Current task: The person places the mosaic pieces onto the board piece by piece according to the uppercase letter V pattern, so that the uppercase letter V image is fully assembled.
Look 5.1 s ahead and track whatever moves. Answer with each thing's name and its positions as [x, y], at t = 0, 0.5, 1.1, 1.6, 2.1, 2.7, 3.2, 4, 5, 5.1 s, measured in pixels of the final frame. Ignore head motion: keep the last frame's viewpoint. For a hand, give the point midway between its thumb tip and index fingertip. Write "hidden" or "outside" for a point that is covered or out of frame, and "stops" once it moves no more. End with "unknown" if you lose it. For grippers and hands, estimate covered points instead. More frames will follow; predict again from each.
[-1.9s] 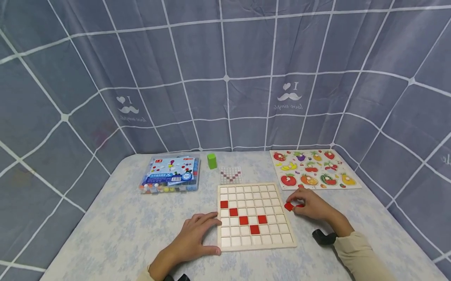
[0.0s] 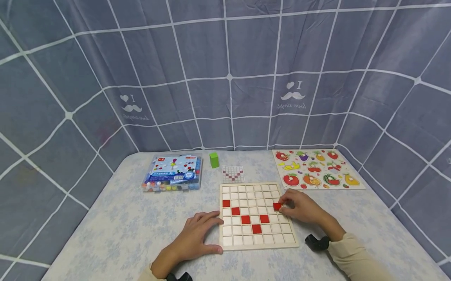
right hand: [278, 209] [272, 211] [273, 211] [272, 211] [273, 211] [273, 212] [271, 212] [289, 206] [302, 209] [301, 208]

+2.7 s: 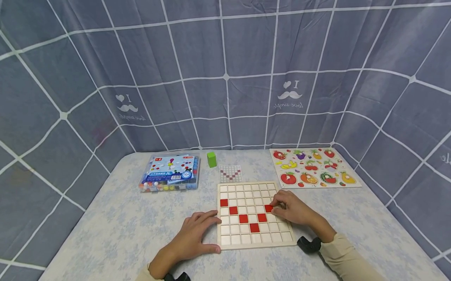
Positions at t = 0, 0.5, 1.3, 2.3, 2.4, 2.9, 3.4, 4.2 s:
red square mosaic tile: hidden hidden hidden [300, 207] [300, 206] [300, 206] [297, 204] [275, 200]
right hand: [270, 211] [269, 211] [286, 205] [299, 208] [299, 207] [299, 208] [295, 206] [274, 202]

